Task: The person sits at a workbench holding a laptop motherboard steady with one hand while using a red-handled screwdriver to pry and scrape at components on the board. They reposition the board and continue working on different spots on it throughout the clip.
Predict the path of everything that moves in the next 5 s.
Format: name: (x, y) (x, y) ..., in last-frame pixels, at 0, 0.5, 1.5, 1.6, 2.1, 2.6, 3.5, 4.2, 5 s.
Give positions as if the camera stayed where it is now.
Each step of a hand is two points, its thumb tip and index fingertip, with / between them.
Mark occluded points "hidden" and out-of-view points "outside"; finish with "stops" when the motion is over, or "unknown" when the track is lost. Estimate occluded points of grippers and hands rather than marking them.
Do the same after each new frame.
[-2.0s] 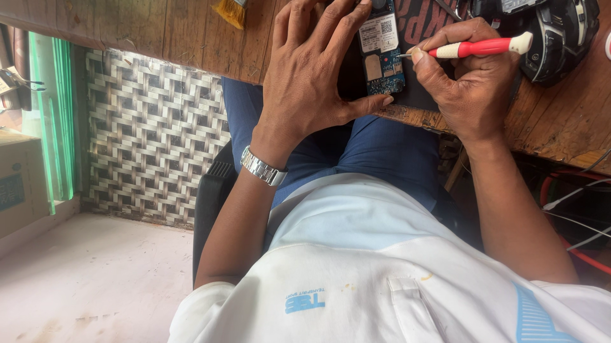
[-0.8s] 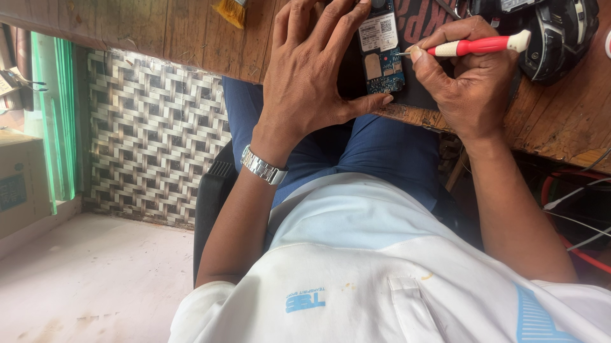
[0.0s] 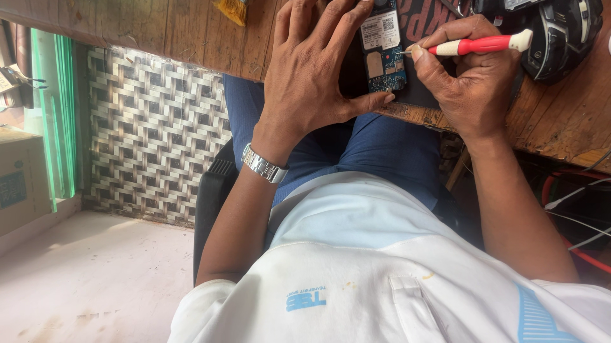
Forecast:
red and white screwdriver: (473, 46) (472, 45) (482, 41) (481, 45) (492, 47) (491, 46) (471, 52) stops
right hand: (419, 48)/(431, 48) (420, 47)/(430, 48) (429, 41)/(443, 42) (428, 41)/(443, 44) (438, 44)/(453, 37) (438, 44)/(450, 37) (421, 49)/(430, 50) stops

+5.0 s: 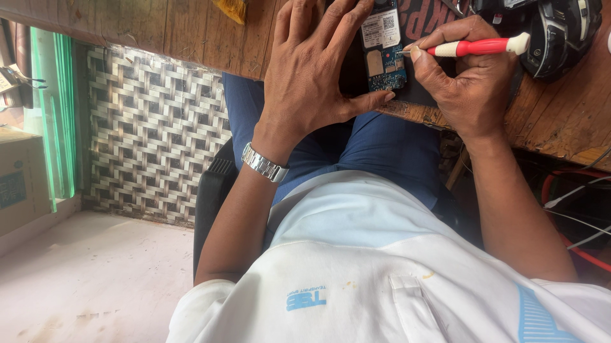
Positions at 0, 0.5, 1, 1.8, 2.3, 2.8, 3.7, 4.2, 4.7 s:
blue circuit board with white label: (381, 31) (381, 34) (379, 30) (374, 25) (376, 28) (377, 27) (379, 30) (364, 35) (356, 50)
red and white screwdriver: (471, 48) (486, 39) (479, 42) (455, 52) (454, 53) (456, 51) (459, 53) (474, 60) (461, 61)
left hand: (390, 104)/(366, 2) (390, 103)/outside (388, 95)/outside (382, 90)/outside (383, 94)/outside (383, 91)/outside (384, 95)/outside (390, 95)/outside (379, 81)/(359, 20)
right hand: (419, 48)/(428, 49) (431, 40)/(442, 39) (427, 41)/(440, 39) (411, 52)/(415, 54) (410, 53)/(415, 56) (410, 53)/(416, 55) (413, 54)/(418, 57) (423, 53)/(434, 54) (416, 52)/(426, 52)

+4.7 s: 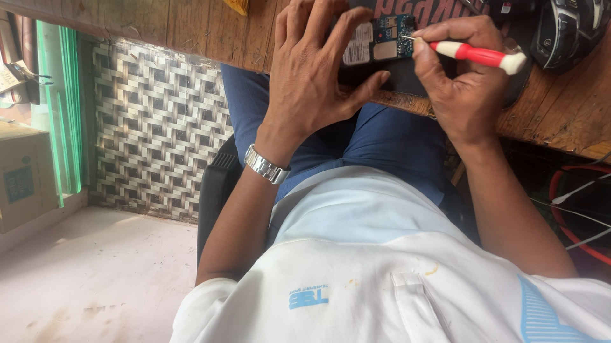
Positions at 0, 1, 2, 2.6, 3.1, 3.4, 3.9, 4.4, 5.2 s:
blue circuit board with white label: (360, 43) (383, 61) stops
red and white screwdriver: (468, 52) (455, 54) stops
left hand: (383, 75)/(364, 11) (411, 72)/(370, 42) (407, 77)/(369, 47) (407, 75)/(368, 45) stops
right hand: (422, 43)/(432, 44) (411, 36)/(423, 42) (408, 40)/(421, 43) (413, 38)/(425, 42) (411, 39)/(423, 45) stops

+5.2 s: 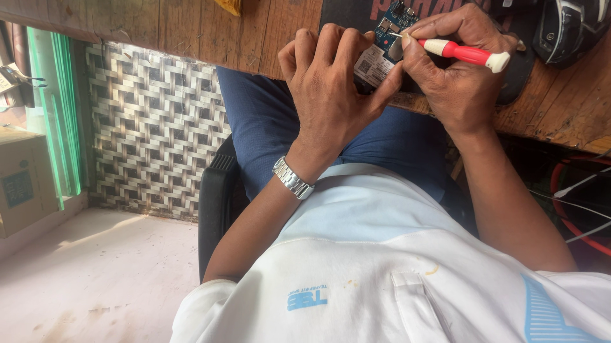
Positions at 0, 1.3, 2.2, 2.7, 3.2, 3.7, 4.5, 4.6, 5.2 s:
blue circuit board with white label: (377, 58) (377, 58) (376, 58) (377, 57) (378, 57) (377, 57) (378, 57) (379, 57) (389, 53)
left hand: (406, 70)/(365, 38) (408, 70)/(366, 40) (408, 71)/(366, 40) (406, 71)/(365, 41) (407, 71)/(365, 40) (406, 69)/(366, 41) (408, 78)/(364, 35) (400, 100)/(363, 38) (365, 106)/(390, 57)

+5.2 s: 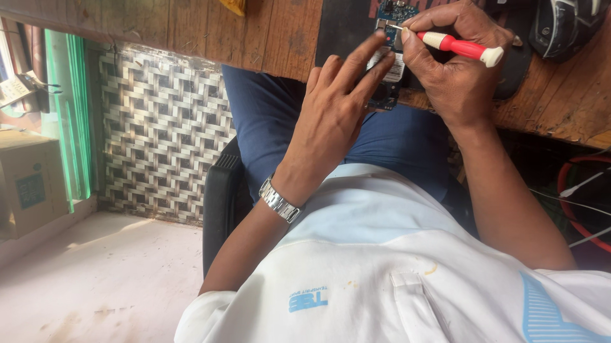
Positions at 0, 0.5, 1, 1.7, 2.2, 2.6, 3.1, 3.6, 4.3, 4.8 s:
left hand: (366, 106)/(390, 57) (367, 104)/(393, 56) (370, 110)/(392, 57) (385, 113)/(396, 56) stops

